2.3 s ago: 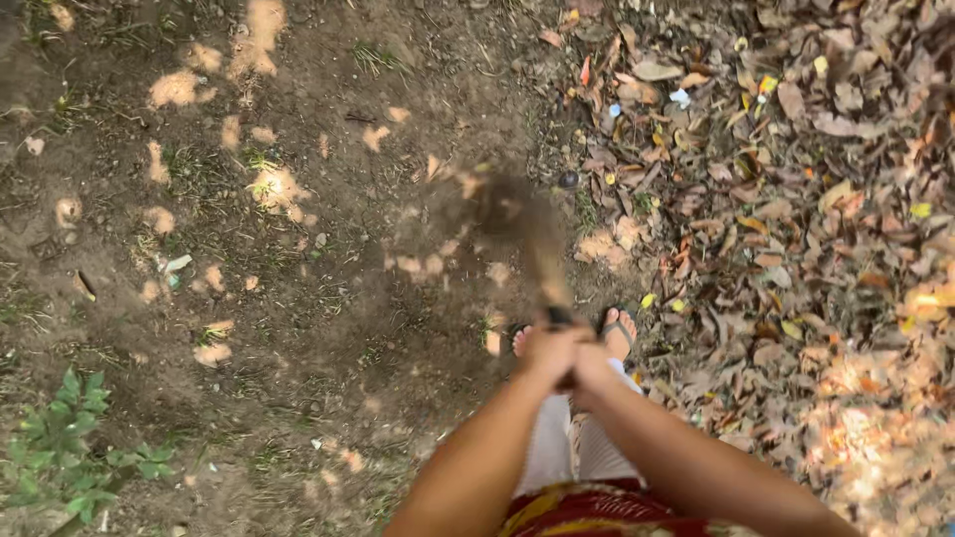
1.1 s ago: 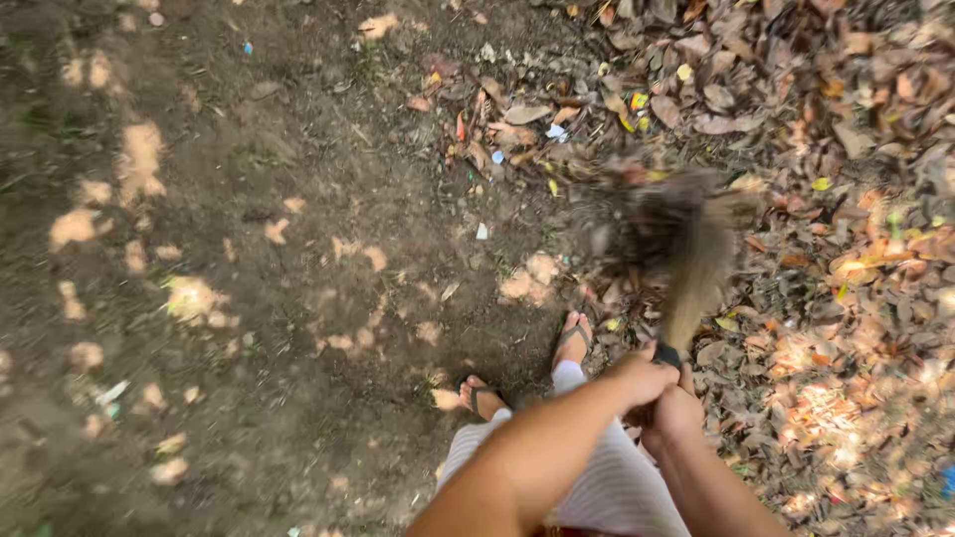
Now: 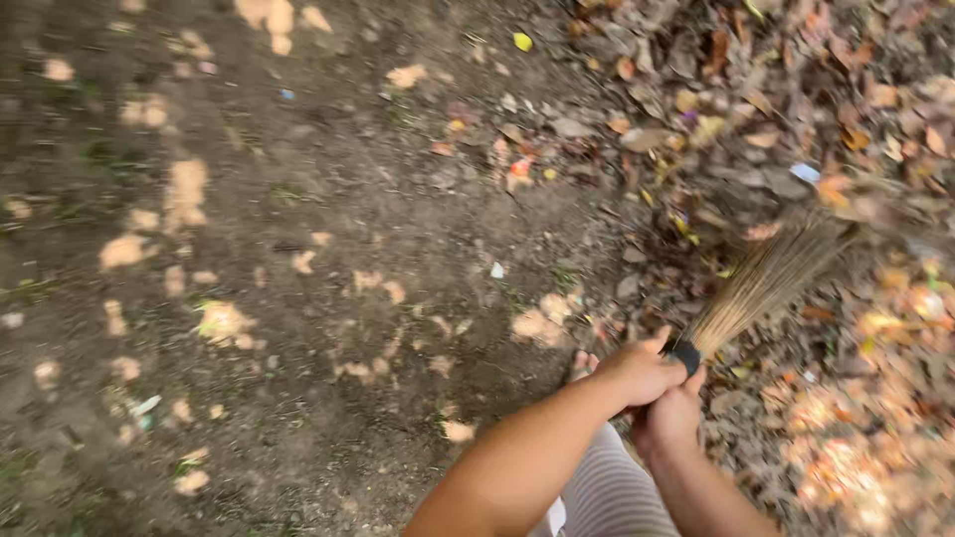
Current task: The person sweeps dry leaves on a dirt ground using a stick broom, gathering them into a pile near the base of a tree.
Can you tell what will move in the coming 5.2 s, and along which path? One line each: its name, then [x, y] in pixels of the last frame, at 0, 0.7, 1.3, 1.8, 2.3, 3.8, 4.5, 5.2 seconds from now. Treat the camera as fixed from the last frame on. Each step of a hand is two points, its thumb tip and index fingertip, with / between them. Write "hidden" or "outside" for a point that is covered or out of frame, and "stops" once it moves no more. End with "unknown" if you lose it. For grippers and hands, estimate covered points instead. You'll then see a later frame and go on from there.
stick broom with black band: [737, 304] [476, 224] [367, 222] [345, 200] [317, 143] [749, 178] [718, 74] [689, 3]
left hand: [683, 373]/[663, 324] [509, 293]/[498, 290] [367, 311]/[350, 283] [371, 252]/[387, 251] [328, 205]/[313, 196] [755, 248]/[726, 232] [730, 172]/[711, 181] [660, 135]/[642, 117]
right hand: [670, 364]/[677, 348] [489, 301]/[488, 294] [388, 328]/[407, 282] [371, 253]/[375, 248] [323, 231]/[346, 205] [743, 261]/[752, 247] [720, 149]/[703, 135] [629, 150]/[628, 146]

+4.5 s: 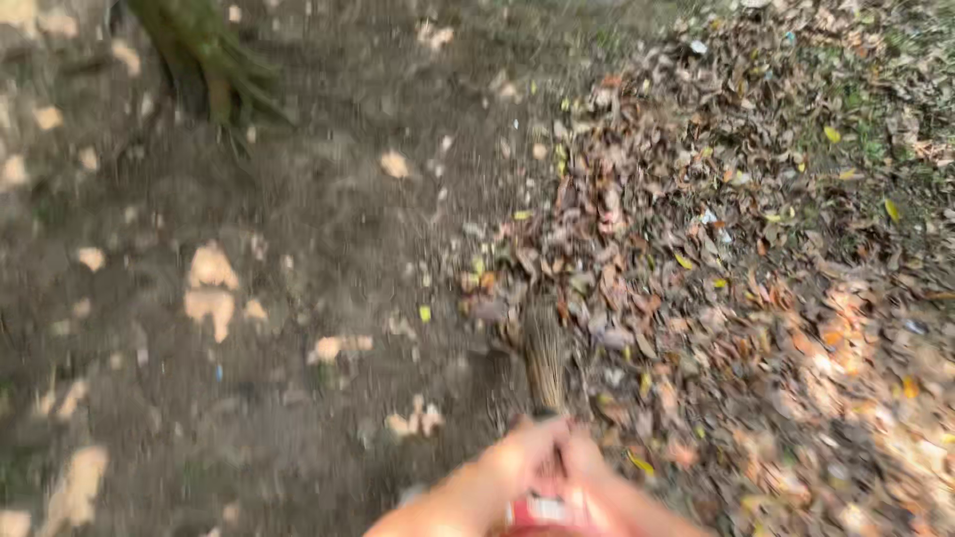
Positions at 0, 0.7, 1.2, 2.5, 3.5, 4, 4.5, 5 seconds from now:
stick broom with black band: [545, 373] [516, 339] [424, 351] [445, 324] [507, 340] [643, 347] [445, 276] [568, 277]
left hand: [568, 436]/[563, 436] [517, 420]/[506, 400] [442, 407]/[426, 409] [461, 373]/[455, 363] [523, 391]/[513, 385] [610, 382]/[614, 372] [464, 307]/[459, 308] [544, 312]/[535, 305]
right hand: [553, 429]/[544, 415] [498, 433]/[500, 423] [434, 432]/[420, 428] [452, 385]/[460, 367] [522, 394]/[514, 393] [599, 378]/[613, 378] [462, 322]/[462, 318] [540, 311]/[554, 314]

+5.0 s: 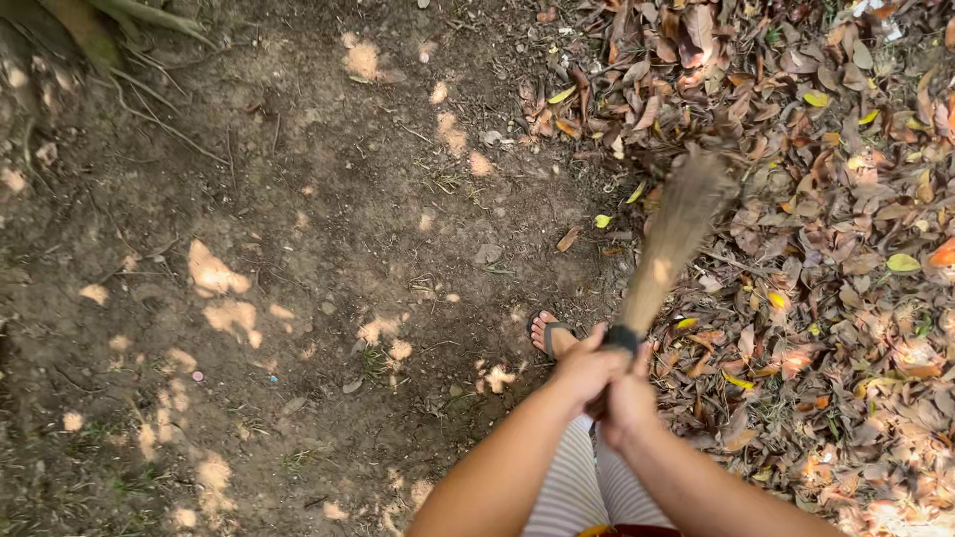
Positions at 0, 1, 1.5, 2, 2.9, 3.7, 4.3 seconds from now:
stick broom with black band: [651, 283] [699, 285] [507, 212] [826, 164] [886, 201] [835, 156] [597, 61]
left hand: [620, 360]/[602, 322] [649, 363]/[642, 323] [540, 257]/[515, 254] [809, 221]/[769, 208] [860, 264]/[809, 246] [864, 210]/[846, 213] [623, 127]/[587, 125]
right hand: [614, 358]/[632, 340] [620, 378]/[666, 348] [535, 274]/[535, 253] [786, 235]/[804, 219] [862, 265]/[856, 262] [838, 222]/[824, 221] [609, 140]/[621, 120]

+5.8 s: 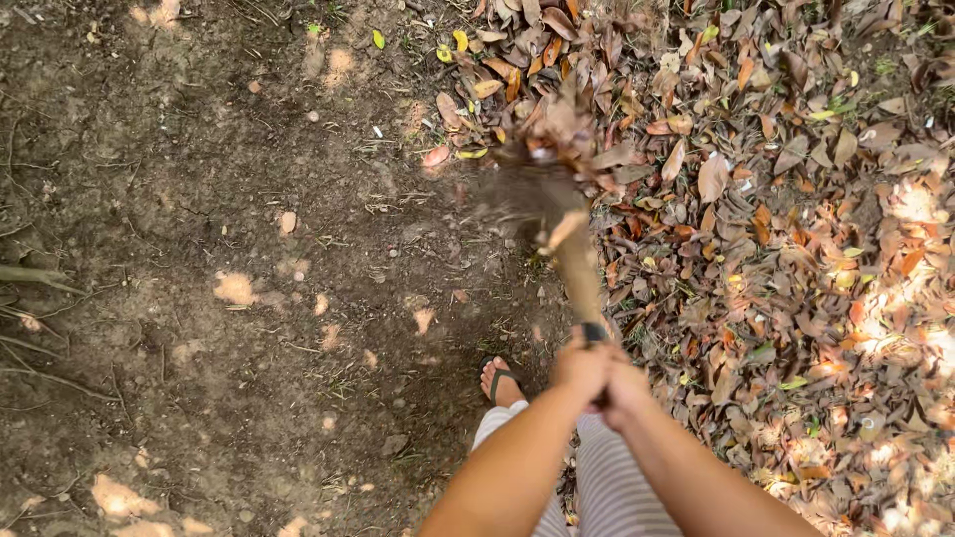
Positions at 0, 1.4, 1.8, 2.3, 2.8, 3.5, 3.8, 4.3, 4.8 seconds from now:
stick broom with black band: [580, 283] [548, 318] [577, 334] [667, 300] [475, 375] [394, 382] [523, 354] [284, 296] [317, 233]
left hand: [607, 345]/[606, 349] [560, 412]/[543, 391] [623, 375]/[610, 378] [657, 375]/[620, 349] [521, 388]/[539, 390] [439, 400]/[454, 406] [518, 386]/[537, 400] [376, 401]/[367, 358] [413, 322]/[445, 306]
right hand: [598, 352]/[593, 341] [550, 425]/[562, 375] [614, 384]/[604, 388] [645, 388]/[647, 358] [507, 402]/[507, 411] [435, 408]/[423, 423] [514, 391]/[503, 396] [390, 374]/[399, 308] [399, 372]/[392, 325]

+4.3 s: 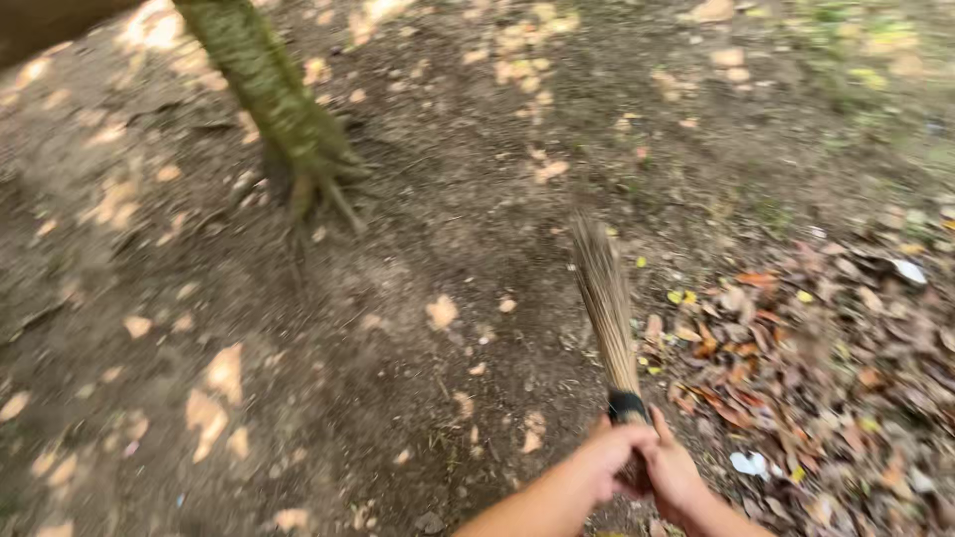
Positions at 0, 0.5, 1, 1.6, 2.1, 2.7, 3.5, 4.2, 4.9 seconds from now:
stick broom with black band: [615, 351] [712, 341] [793, 340] [670, 340] [838, 455] [684, 388] [760, 352] [898, 387] [775, 308]
left hand: [650, 442]/[628, 419] [733, 415]/[738, 424] [822, 430]/[807, 430] [701, 402]/[655, 379] [873, 536]/[815, 488] [712, 463]/[679, 436] [761, 404]/[743, 380] [867, 403]/[847, 383] [793, 358]/[774, 351]
right hand: [640, 439]/[653, 410] [710, 432]/[701, 409] [828, 396]/[784, 412] [703, 384]/[686, 395] [858, 505]/[832, 500] [709, 433]/[695, 441] [744, 387]/[729, 387] [846, 401]/[820, 394] [788, 339]/[773, 337]

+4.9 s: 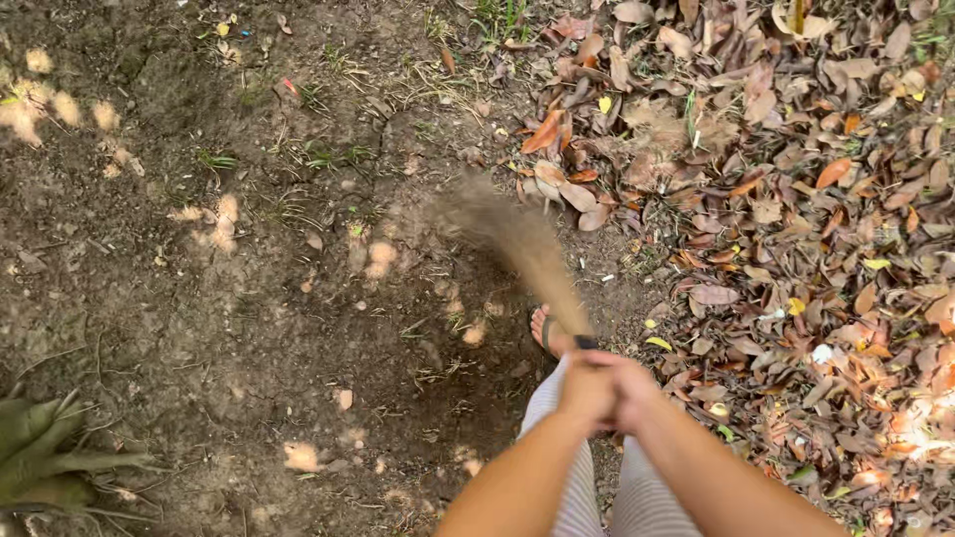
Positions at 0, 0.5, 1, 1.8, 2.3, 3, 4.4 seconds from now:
stick broom with black band: [560, 295] [632, 281] [634, 239] [604, 280] [912, 248] [712, 241] [641, 109]
left hand: [608, 372]/[589, 353] [597, 381]/[585, 324] [667, 313]/[625, 272] [643, 368]/[609, 337] [855, 325]/[826, 257] [751, 318]/[728, 309] [610, 199]/[586, 139]
right hand: [590, 357]/[575, 361] [578, 352]/[565, 356] [647, 310]/[634, 306] [640, 348]/[621, 358] [824, 298]/[800, 293] [735, 295]/[716, 301] [578, 191]/[566, 199]

